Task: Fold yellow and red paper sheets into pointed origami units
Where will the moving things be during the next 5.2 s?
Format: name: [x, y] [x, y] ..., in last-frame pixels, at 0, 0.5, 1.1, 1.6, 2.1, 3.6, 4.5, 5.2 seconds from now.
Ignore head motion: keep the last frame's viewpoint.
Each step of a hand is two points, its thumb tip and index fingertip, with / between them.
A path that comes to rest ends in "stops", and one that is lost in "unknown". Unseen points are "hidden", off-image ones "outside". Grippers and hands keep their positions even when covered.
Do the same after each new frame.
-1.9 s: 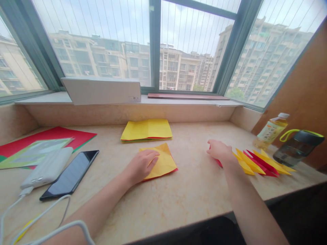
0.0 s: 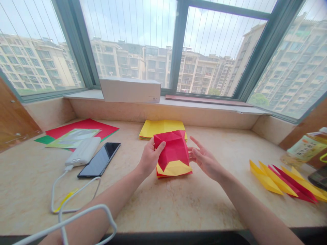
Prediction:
stack of creased yellow and red paper squares: [175, 169] [175, 169] hidden hidden [171, 160] [185, 161] [184, 142] [182, 151]
red origami paper boat: [172, 148] [173, 154] [174, 161] [173, 160] [172, 160] [185, 161] [183, 143] [182, 151]
left hand: [167, 142]/[166, 139] [166, 145]/[163, 142] [173, 164]/[175, 161] [173, 165]/[174, 160] [172, 165]/[175, 160] [174, 149]/[179, 149] [176, 151]/[178, 155] [167, 142]/[171, 144]
right hand: [192, 149]/[188, 136] [184, 157]/[186, 138] [182, 162]/[179, 161] [181, 163]/[178, 155] [180, 160]/[177, 147] [197, 144]/[191, 149] [196, 142]/[191, 144] [192, 145]/[188, 147]

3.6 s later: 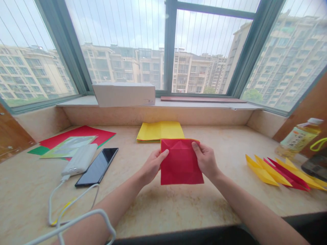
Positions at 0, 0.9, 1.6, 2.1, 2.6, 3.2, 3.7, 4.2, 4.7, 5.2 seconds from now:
stack of creased yellow and red paper squares: [181, 161] [178, 144] [177, 152] [175, 152] [174, 147] [175, 150] [176, 154] [176, 155] [178, 160] [176, 157]
red origami paper boat: [181, 162] [177, 144] [176, 152] [174, 152] [173, 150] [175, 154] [176, 156] [177, 158] [178, 160] [176, 157]
left hand: [171, 150]/[176, 150] [173, 152]/[176, 156] [164, 144]/[169, 145] [160, 142]/[165, 141] [164, 147]/[166, 144] [169, 152]/[171, 147] [170, 152]/[170, 146] [169, 152]/[169, 147] [166, 146]/[169, 143] [163, 144]/[165, 142]
right hand: [193, 143]/[188, 148] [192, 142]/[188, 144] [188, 145]/[185, 147] [188, 147]/[185, 149] [188, 147]/[183, 144] [188, 147]/[183, 146] [188, 147]/[184, 145] [188, 149]/[185, 145] [190, 145]/[183, 144] [188, 144]/[182, 145]

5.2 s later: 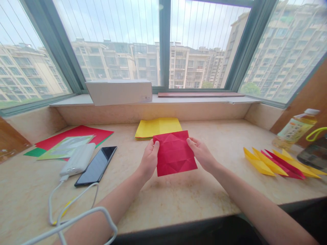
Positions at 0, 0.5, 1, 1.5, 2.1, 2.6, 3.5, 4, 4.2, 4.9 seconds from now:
stack of creased yellow and red paper squares: [174, 153] [171, 146] [170, 148] [170, 155] [171, 156] [169, 156] [168, 160] stops
red origami paper boat: [174, 153] [171, 146] [170, 148] [170, 154] [171, 154] [169, 154] stops
yellow origami paper boat: [263, 163] [263, 163] [263, 163] [263, 163] [263, 163] [263, 163] [263, 163] [263, 163] [250, 152] [169, 144]
left hand: [161, 141]/[163, 138] [163, 143]/[160, 140] [160, 144]/[158, 139] [159, 147]/[156, 138] [158, 148]/[161, 147] [152, 149]/[153, 149] [166, 159]/[171, 156] [165, 158]/[169, 154] [166, 158]/[170, 155] [163, 148]/[167, 145]
right hand: [186, 140]/[181, 141] [183, 144]/[180, 146] [181, 149]/[181, 138] [182, 154]/[179, 148] [182, 153]/[180, 153] [186, 165]/[181, 159] [179, 164]/[180, 169] [222, 146]/[224, 147] [245, 155]/[250, 157] [176, 138]/[173, 137]

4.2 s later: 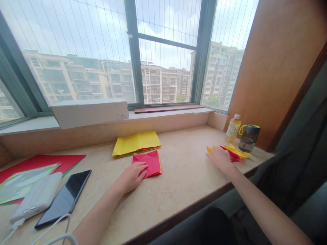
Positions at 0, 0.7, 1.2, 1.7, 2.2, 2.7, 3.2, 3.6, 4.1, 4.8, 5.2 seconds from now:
stack of creased yellow and red paper squares: [149, 165] [149, 165] [149, 165] [149, 165] [149, 165] [149, 165] [144, 167] [143, 161] [144, 163] [153, 159] [144, 152]
yellow origami paper boat: [211, 150] [146, 155] [145, 155] [145, 164] [148, 167] [146, 166] [145, 165] [145, 160] [146, 164] [151, 161] [141, 152]
left hand: [146, 171]/[150, 167] [141, 160]/[146, 157] [134, 155]/[134, 159] [134, 159]/[134, 159] [144, 170]/[147, 169] [139, 167]/[138, 160] [138, 164]/[138, 156] [140, 159]/[135, 154] [142, 161]/[140, 154] [146, 162]/[148, 158] [139, 156]/[139, 152]
right hand: [208, 153]/[212, 154] [152, 149]/[150, 149] [156, 151]/[153, 146] [154, 159]/[155, 145] [156, 163]/[153, 159] [154, 163]/[154, 156] [155, 161]/[151, 153] [155, 154]/[158, 140] [153, 156]/[157, 140] [156, 149]/[157, 149] [153, 151]/[154, 158]

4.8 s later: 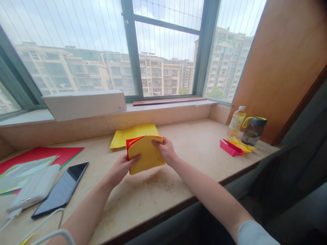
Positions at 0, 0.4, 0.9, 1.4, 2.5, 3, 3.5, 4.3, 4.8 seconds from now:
stack of creased yellow and red paper squares: [145, 153] [135, 146] [131, 149] [133, 153] [121, 168] [122, 168] [124, 168] [125, 154] [161, 129]
yellow origami paper boat: [146, 154] [136, 146] [133, 148] [137, 154] [132, 167] [133, 165] [133, 165] [128, 153] [161, 127]
left hand: [141, 156]/[144, 152] [134, 149]/[135, 146] [131, 148]/[131, 145] [136, 151]/[134, 147] [136, 157]/[138, 151] [138, 157]/[138, 148] [141, 159]/[143, 153] [120, 146]/[130, 143] [120, 146]/[135, 155]
right hand: [152, 142]/[153, 143] [149, 145]/[151, 151] [149, 149]/[147, 148] [151, 149]/[151, 139] [148, 152]/[150, 138] [150, 147]/[149, 146] [152, 146]/[152, 144] [146, 150]/[147, 151] [172, 129]/[173, 132]

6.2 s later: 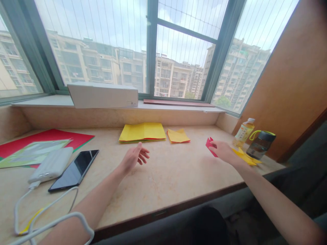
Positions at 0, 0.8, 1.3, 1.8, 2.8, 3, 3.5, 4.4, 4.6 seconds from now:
red origami paper boat: [211, 146] [151, 146] [151, 146] [150, 149] [150, 140] [150, 140] [171, 129] [174, 134] [175, 135]
left hand: [143, 143]/[149, 154] [149, 148]/[148, 144] [145, 144]/[141, 143] [144, 142]/[144, 143] [145, 143]/[144, 141] [144, 143]/[144, 142] [141, 144]/[141, 151] [148, 149]/[147, 157] [148, 149]/[147, 156]
right hand: [210, 148]/[209, 148] [161, 145]/[157, 141] [163, 142]/[161, 139] [163, 142]/[162, 142] [162, 143]/[160, 140] [162, 142]/[159, 142] [178, 131]/[177, 134] [169, 137]/[172, 134] [169, 138]/[171, 134]

